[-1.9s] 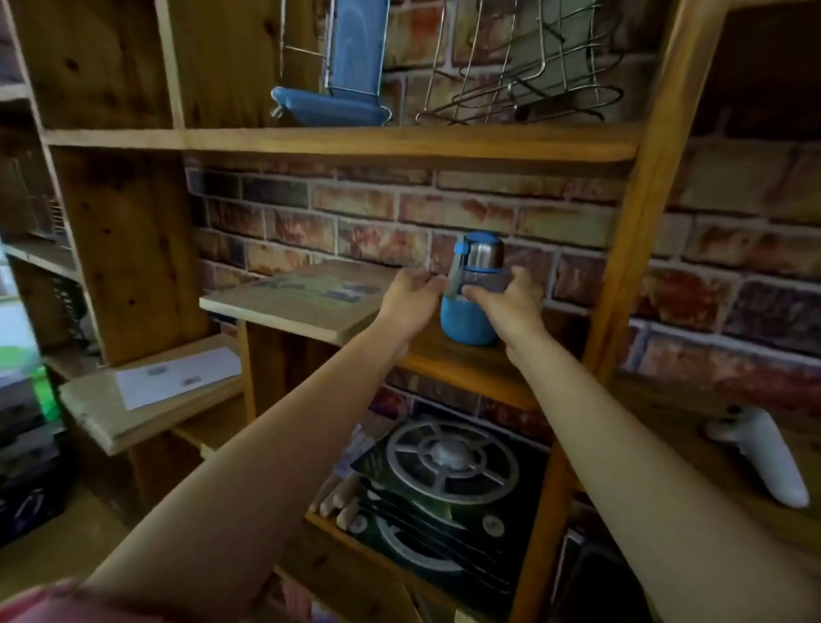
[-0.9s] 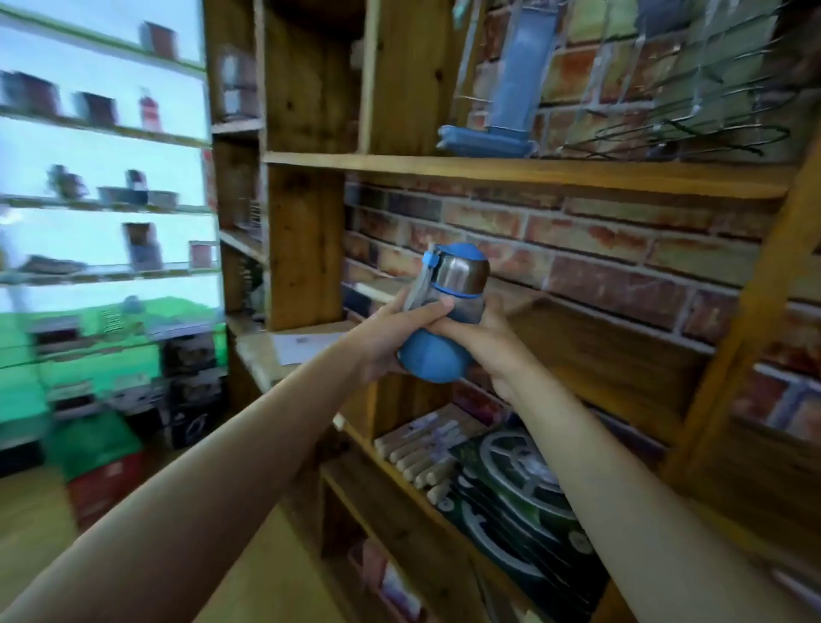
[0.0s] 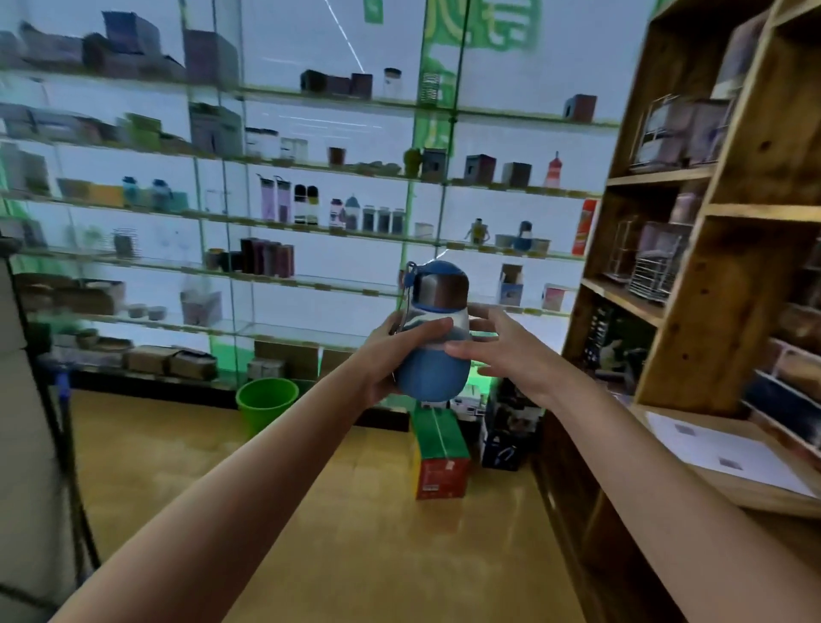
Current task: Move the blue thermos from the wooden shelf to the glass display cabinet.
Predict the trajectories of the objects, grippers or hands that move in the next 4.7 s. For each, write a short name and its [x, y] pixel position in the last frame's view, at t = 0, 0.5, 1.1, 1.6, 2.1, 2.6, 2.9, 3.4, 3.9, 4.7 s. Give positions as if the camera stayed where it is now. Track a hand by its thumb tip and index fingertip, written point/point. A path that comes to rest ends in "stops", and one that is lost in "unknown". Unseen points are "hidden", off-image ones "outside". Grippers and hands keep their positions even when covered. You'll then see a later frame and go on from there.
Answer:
blue thermos with steel cap: [435, 331] [406, 322] [375, 288] [381, 293] [401, 321] [412, 343] [420, 340] [427, 339] stops
left hand: [448, 327]/[443, 318] [418, 308]/[412, 305] [381, 271]/[380, 267] [378, 271]/[379, 267] [398, 301]/[398, 297] [407, 332]/[404, 328] [412, 334]/[411, 331] [417, 334]/[413, 332] [413, 334]/[407, 331] [429, 366]/[428, 365]
right hand: [443, 342]/[459, 307] [414, 311]/[421, 298] [380, 274]/[381, 269] [377, 275]/[381, 269] [395, 301]/[401, 297] [402, 333]/[408, 328] [409, 339]/[413, 331] [411, 343]/[415, 336] [410, 342]/[415, 334] [428, 369]/[430, 366]

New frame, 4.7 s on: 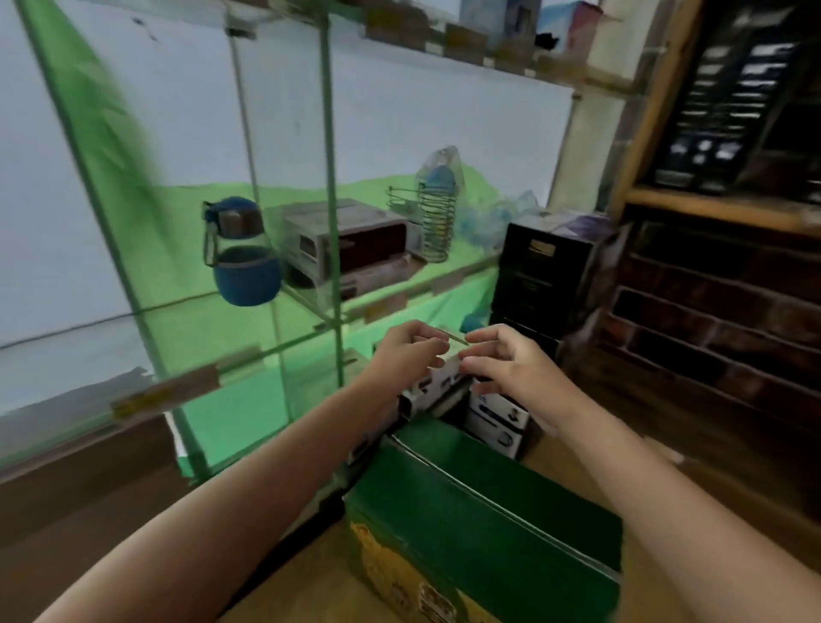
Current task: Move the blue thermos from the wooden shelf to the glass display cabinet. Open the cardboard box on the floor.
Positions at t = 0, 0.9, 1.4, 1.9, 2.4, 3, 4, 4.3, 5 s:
green cardboard box: [481, 529] [481, 529] [488, 550] [485, 553] [505, 564] [535, 544] [513, 557] [516, 556] [520, 574]
left hand: [441, 346]/[447, 345] [547, 517]/[548, 521] [518, 526]/[513, 506] [519, 558]/[527, 517] [524, 554]/[538, 537] [550, 567]/[556, 542] outside/[511, 607] outside/[514, 608] outside
right hand: [460, 360]/[460, 342] [585, 553]/[576, 537] [609, 550]/[626, 550] [602, 541]/[621, 563] [638, 563]/[638, 561] [649, 509]/[659, 500] [584, 537]/[606, 507] [576, 528]/[601, 506] [571, 548]/[578, 560]

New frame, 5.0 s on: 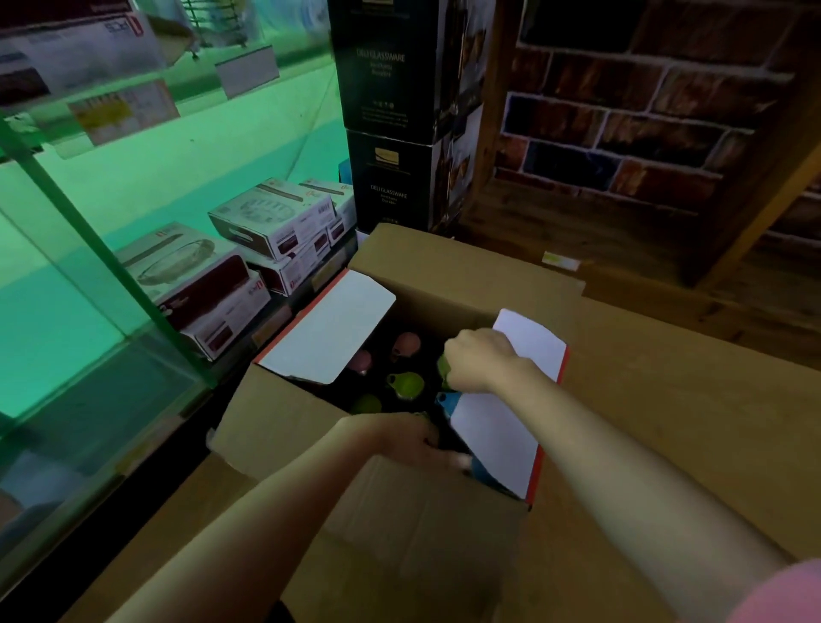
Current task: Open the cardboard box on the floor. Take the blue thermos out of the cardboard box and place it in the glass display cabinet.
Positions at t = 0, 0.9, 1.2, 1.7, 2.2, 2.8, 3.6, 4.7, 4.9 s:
green cardboard box: [404, 411] [418, 409] [420, 410] [421, 400] [416, 402] [411, 391] stops
blue thermos with steel cap: [448, 405] [448, 405] [448, 405] [448, 405] [448, 405] [448, 405] [464, 403] [403, 274] [340, 211]
left hand: [469, 455]/[446, 446] [384, 403]/[368, 357] [378, 406]/[381, 396] [336, 361]/[315, 326] [317, 370]/[281, 329] [391, 392]/[390, 349] [449, 426]/[439, 386] [435, 291]/[402, 229] [389, 236]/[352, 168]
right hand: [462, 368]/[469, 376] [562, 428]/[571, 421] [553, 422]/[529, 373] [558, 435]/[541, 383] [552, 435]/[542, 382] [499, 437]/[486, 383] [466, 424]/[465, 389] [388, 271]/[412, 235] [327, 206]/[357, 159]

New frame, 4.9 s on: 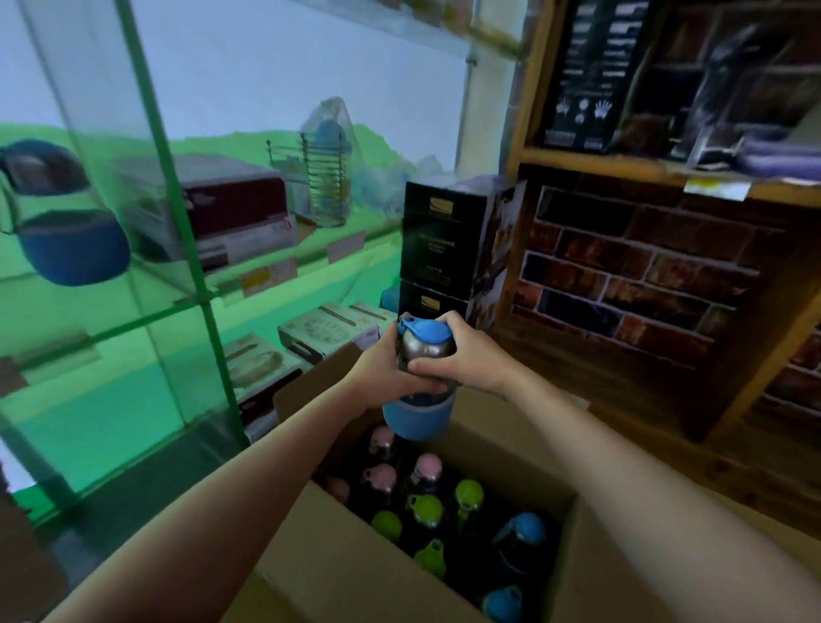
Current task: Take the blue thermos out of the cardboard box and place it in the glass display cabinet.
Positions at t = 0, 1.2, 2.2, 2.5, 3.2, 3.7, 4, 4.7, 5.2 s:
blue thermos with steel cap: [421, 379] [73, 236] [119, 240] [107, 238] [112, 229] stops
blue thermos with steel cap: [503, 605] [503, 605] [503, 605] [503, 605] [503, 605] [503, 605] [503, 605] [488, 583] [460, 462]
left hand: [443, 389]/[420, 334] [51, 192]/[26, 177] [135, 251]/[65, 213] [95, 196]/outside [379, 314]/[373, 313] [470, 474]/[465, 474] [489, 535]/[481, 547] [450, 544]/[461, 537] [482, 478]/[454, 431]
right hand: [405, 366]/[426, 330] outside/[53, 155] [105, 213]/[128, 190] [76, 198]/[88, 166] [375, 324]/[379, 298] [474, 487]/[476, 471] [485, 546]/[487, 539] [487, 599]/[487, 557] [448, 437]/[465, 416]

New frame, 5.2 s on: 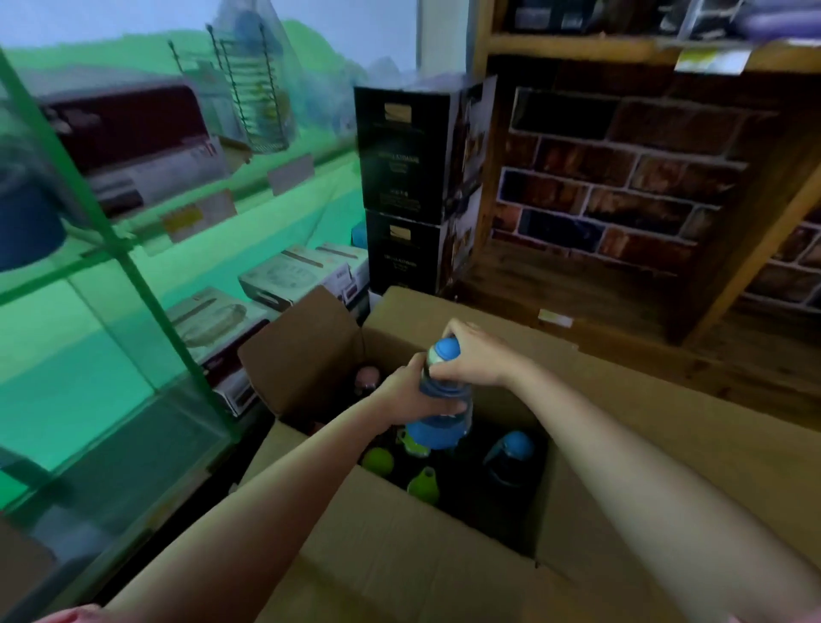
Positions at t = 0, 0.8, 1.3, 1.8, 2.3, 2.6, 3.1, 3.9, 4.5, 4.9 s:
blue thermos with steel cap: [441, 394] [9, 181] outside outside outside outside stops
left hand: [465, 407]/[435, 364] [20, 155]/outside outside outside outside outside [249, 236]/[245, 241] [457, 403]/[446, 389] [483, 443]/[472, 429] [474, 437]/[467, 424]
right hand: [426, 371]/[444, 348] outside outside outside outside outside [243, 255]/[244, 225] [478, 391]/[482, 373] [507, 450]/[503, 417] [511, 459]/[499, 433]

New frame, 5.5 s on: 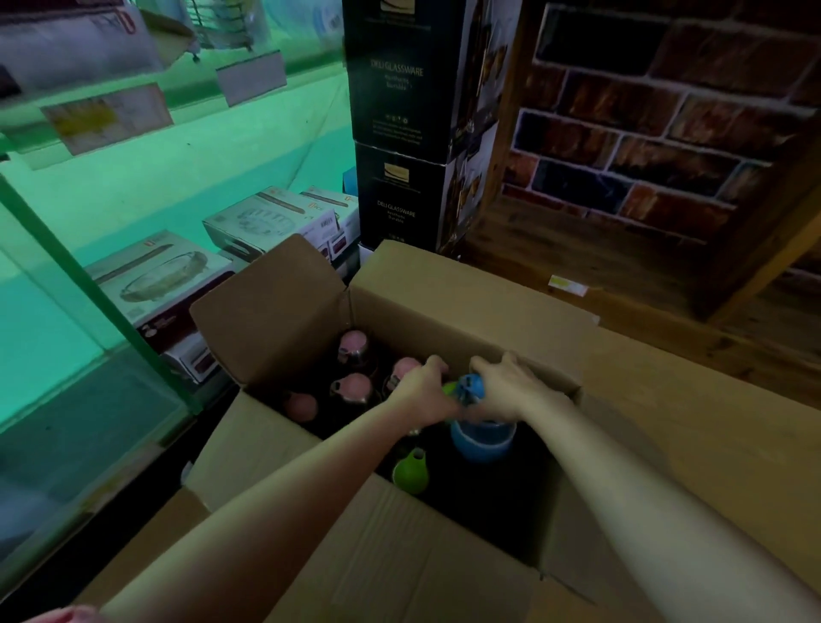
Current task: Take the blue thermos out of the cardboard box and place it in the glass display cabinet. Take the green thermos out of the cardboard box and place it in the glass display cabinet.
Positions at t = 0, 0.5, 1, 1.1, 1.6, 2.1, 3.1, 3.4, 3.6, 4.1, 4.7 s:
blue thermos with steel cap: [481, 419] [374, 309] outside hidden hidden outside outside outside hidden hidden hidden
green thermos with steel cap: [410, 473] [410, 473] [410, 473] [410, 473] [410, 473] [410, 473] [410, 473] [410, 473] [410, 473] [410, 473] [413, 446]
left hand: [472, 414]/[445, 367] [409, 329]/[405, 283] outside unknown
right hand: [459, 414]/[470, 373] [354, 276]/[393, 230] outside outside outside outside [13, 212]/[45, 141] [334, 332]/[344, 283] [406, 377]/[415, 336] [413, 468]/[406, 428] [409, 460]/[397, 412]

